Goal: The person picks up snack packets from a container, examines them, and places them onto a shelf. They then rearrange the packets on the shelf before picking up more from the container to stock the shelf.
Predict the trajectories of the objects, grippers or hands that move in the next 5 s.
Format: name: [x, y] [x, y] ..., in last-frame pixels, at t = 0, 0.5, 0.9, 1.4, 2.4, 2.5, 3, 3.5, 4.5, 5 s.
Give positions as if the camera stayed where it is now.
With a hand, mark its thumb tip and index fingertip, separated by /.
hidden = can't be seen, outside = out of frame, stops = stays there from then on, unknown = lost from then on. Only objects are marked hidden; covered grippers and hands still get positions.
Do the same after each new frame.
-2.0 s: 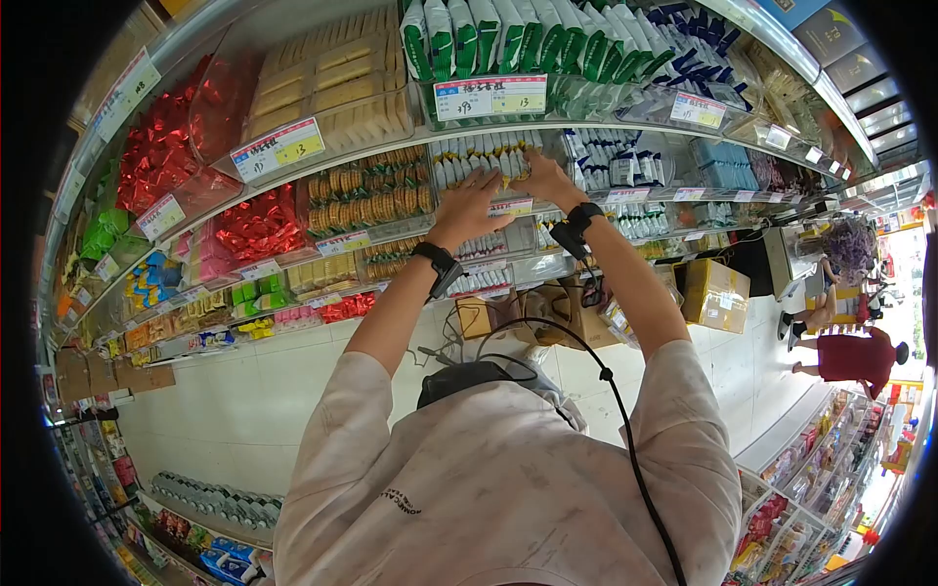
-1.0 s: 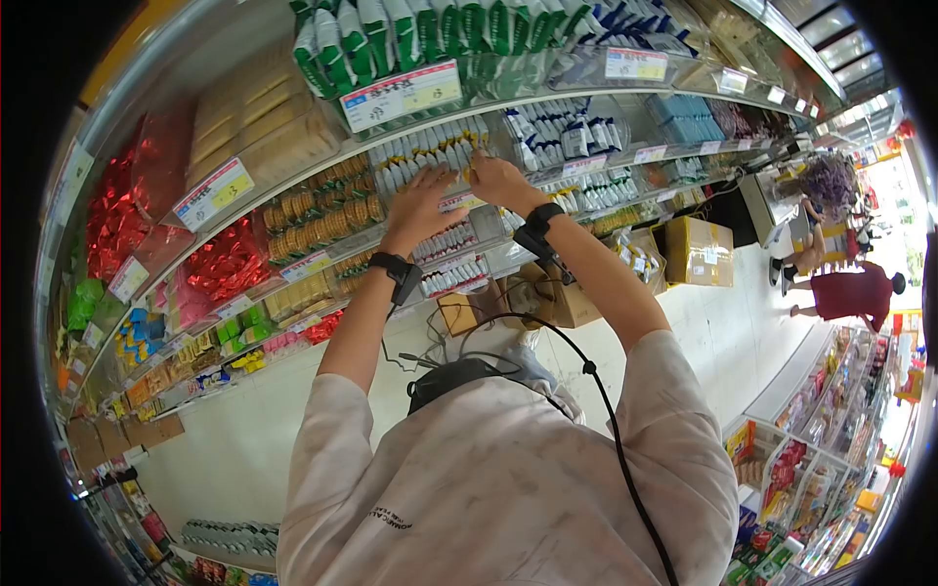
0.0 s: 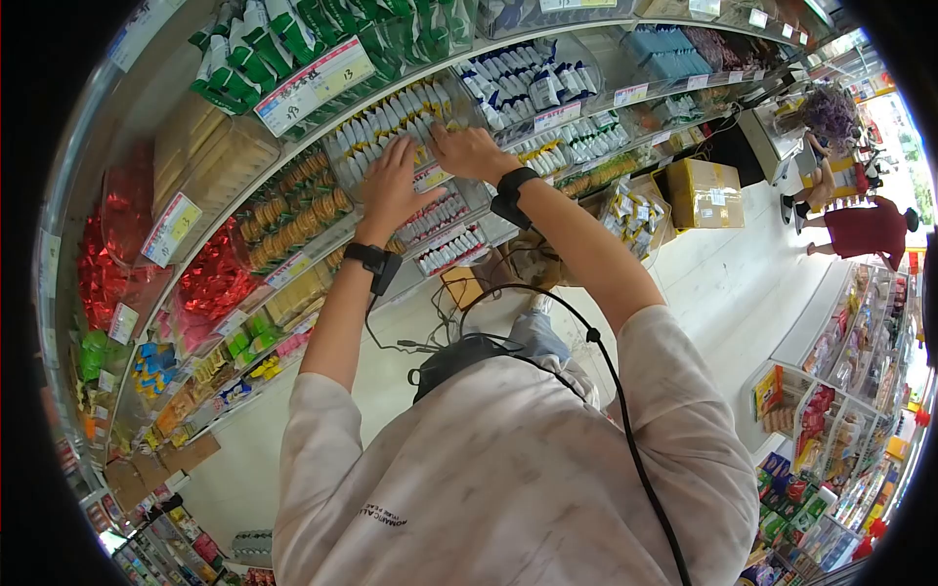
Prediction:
small bunch of white and yellow snack packets: hidden hidden hidden hidden [646, 240] [644, 239] [629, 231] [604, 244] [628, 210] [461, 125]
left hand: [441, 187]/[416, 140] [452, 176]/[441, 128] [454, 175]/[437, 129] [450, 169]/[449, 127] [390, 186]/[376, 152] [389, 186]/[376, 151] [388, 188]/[374, 155] [377, 191]/[361, 161] [450, 171]/[441, 127] [446, 174]/[432, 134]
right hand: [432, 146]/[437, 131] [435, 153]/[445, 127] [508, 143]/[491, 130] [646, 237]/[638, 234] [651, 245]/[650, 249] [650, 244]/[650, 245] [628, 234]/[632, 232] [605, 242]/[612, 244] [627, 212]/[630, 199] [474, 144]/[472, 104]

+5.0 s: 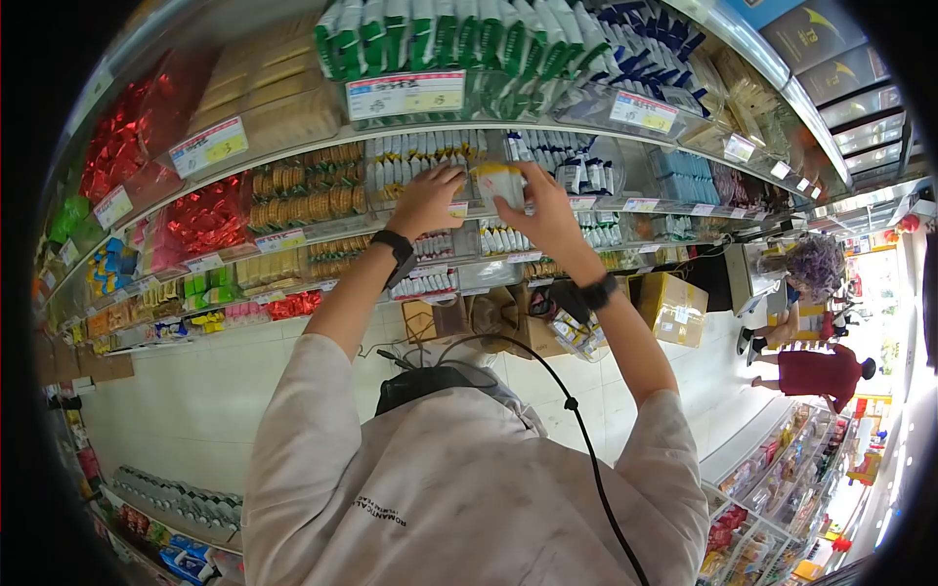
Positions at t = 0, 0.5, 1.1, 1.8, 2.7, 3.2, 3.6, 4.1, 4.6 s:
small bunch of white and yellow snack packets: [498, 183] [470, 158] [472, 165] [475, 160] [467, 155] [471, 159] [472, 171] [473, 166] [474, 162]
right hand: [502, 204]/[515, 169] [478, 167]/[477, 147] [482, 171]/[481, 162] [480, 167]/[480, 144] [478, 151]/[469, 136] [479, 155]/[476, 144] [475, 191]/[482, 176] [486, 169]/[478, 158] [484, 162]/[481, 156]

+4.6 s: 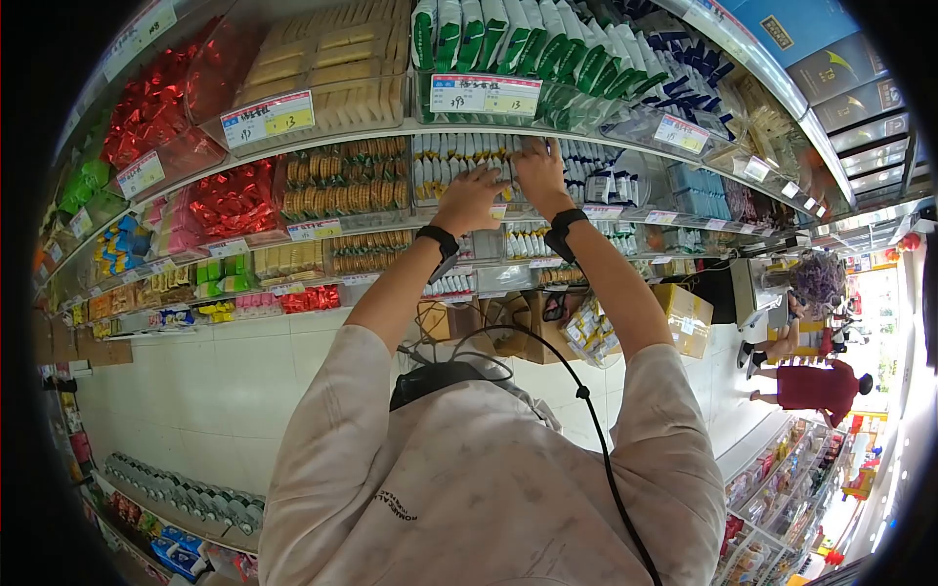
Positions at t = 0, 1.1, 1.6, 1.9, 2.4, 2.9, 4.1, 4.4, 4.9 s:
white snack packet with yellow edges: hidden hidden hidden hidden hidden hidden [597, 321] [607, 331] [627, 317]
left hand: [493, 222]/[507, 184] [491, 220]/[506, 186] [493, 221]/[504, 178] [509, 222]/[503, 178] [517, 187]/[510, 165] [522, 192]/[520, 173] [483, 179]/[488, 161] [511, 189]/[514, 168] [522, 194]/[521, 162]
right hand: [521, 167]/[519, 161] [521, 192]/[523, 173] [522, 171]/[515, 164] [573, 177]/[567, 170] [634, 314]/[630, 308] [624, 339]/[619, 336] [602, 314]/[601, 315] [609, 331]/[606, 336] [628, 318]/[629, 310]

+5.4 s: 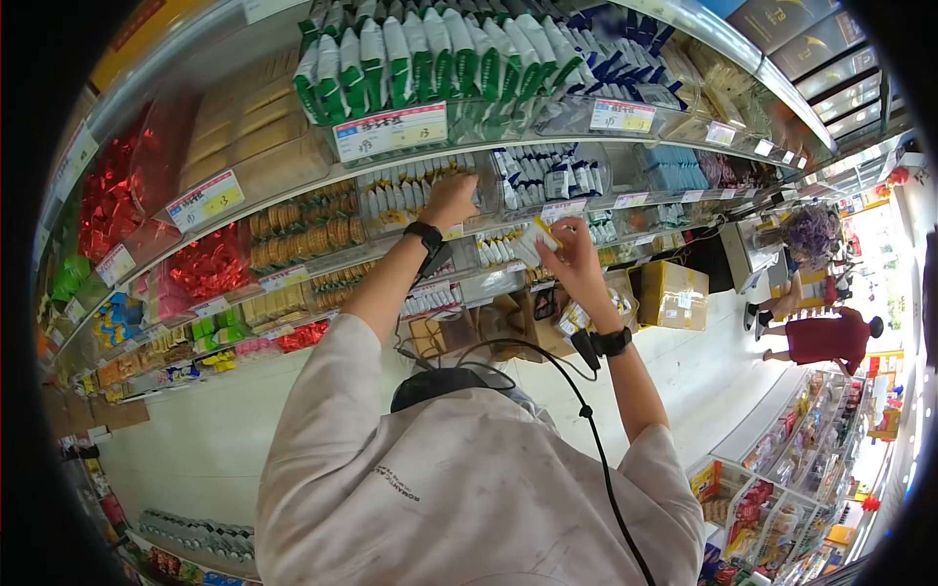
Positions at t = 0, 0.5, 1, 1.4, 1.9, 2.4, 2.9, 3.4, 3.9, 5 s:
white snack packet with yellow edges: [533, 242] [481, 180] [467, 176] [471, 182] [469, 186] stops
left hand: [476, 210]/[473, 187] [471, 205]/[467, 179] [470, 203]/[463, 172] [468, 205]/[462, 173] [462, 213]/[462, 186] [461, 214]/[461, 188] [462, 208]/[465, 180] [464, 206]/[463, 174] [470, 237]/[468, 207] [462, 233]/[467, 197]
right hand: [541, 244]/[550, 227] [484, 187]/[485, 173] [472, 181]/[473, 162] [478, 206]/[479, 189] [480, 205]/[480, 190] [487, 204]/[488, 196] [486, 206]/[488, 199] [482, 192]/[476, 174] [478, 197]/[476, 188] [475, 194]/[473, 184]

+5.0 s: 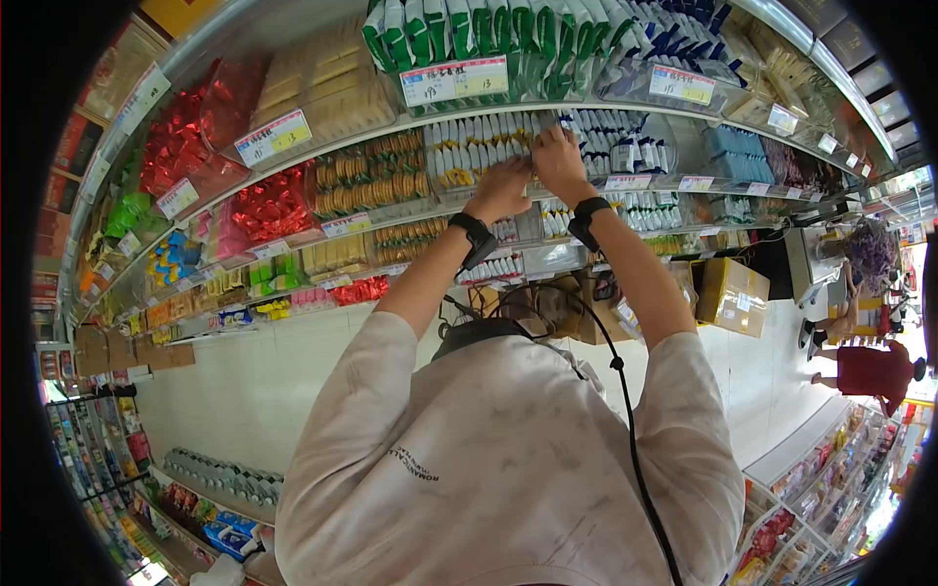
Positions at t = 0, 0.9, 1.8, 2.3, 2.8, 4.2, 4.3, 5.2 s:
white snack packet with yellow edges: [533, 155] [534, 150] [575, 162] [570, 165] [585, 171] [673, 221] [673, 223] [671, 229]
left hand: [525, 196]/[532, 162] [525, 197]/[533, 163] [525, 198]/[533, 166] [531, 200]/[536, 166] [538, 195]/[543, 159] [493, 136]/[458, 113] [493, 135]/[459, 114] [498, 137]/[473, 109]
right hand: [540, 160]/[538, 150] [542, 157]/[537, 148] [582, 159]/[589, 146] [577, 165]/[584, 154] [593, 172]/[601, 161] [678, 226]/[680, 218] [679, 229]/[682, 221] [677, 234]/[681, 227]

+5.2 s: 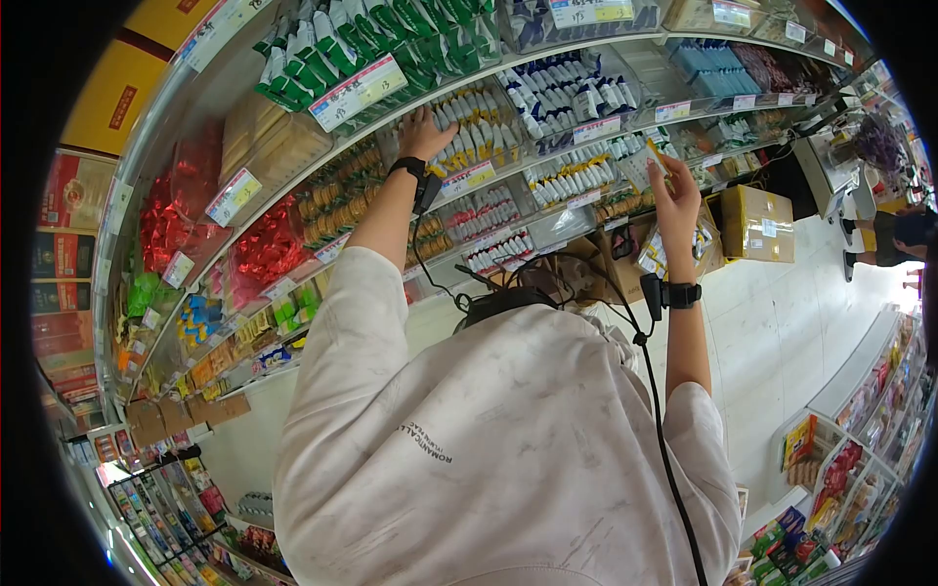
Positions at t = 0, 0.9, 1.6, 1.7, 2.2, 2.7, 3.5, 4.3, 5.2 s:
white snack packet with yellow edges: [646, 164] [652, 174] [657, 186] [657, 186] [662, 190] [668, 193] [621, 184] [621, 186] [625, 190]
left hand: [456, 124]/[426, 105] [471, 117]/[442, 91] [486, 115]/[459, 85] [487, 115]/[461, 85] [499, 116]/[472, 88] [502, 118]/[477, 89] [491, 132]/[470, 113] [462, 137]/[428, 125] [475, 135]/[449, 118]
right hand: [653, 167]/[658, 159] [658, 179]/[664, 171] [666, 188]/[672, 179] [667, 188]/[673, 180] [673, 192]/[678, 186] [679, 195]/[684, 189] [630, 181]/[633, 173] [631, 187]/[635, 177] [634, 191]/[639, 182]

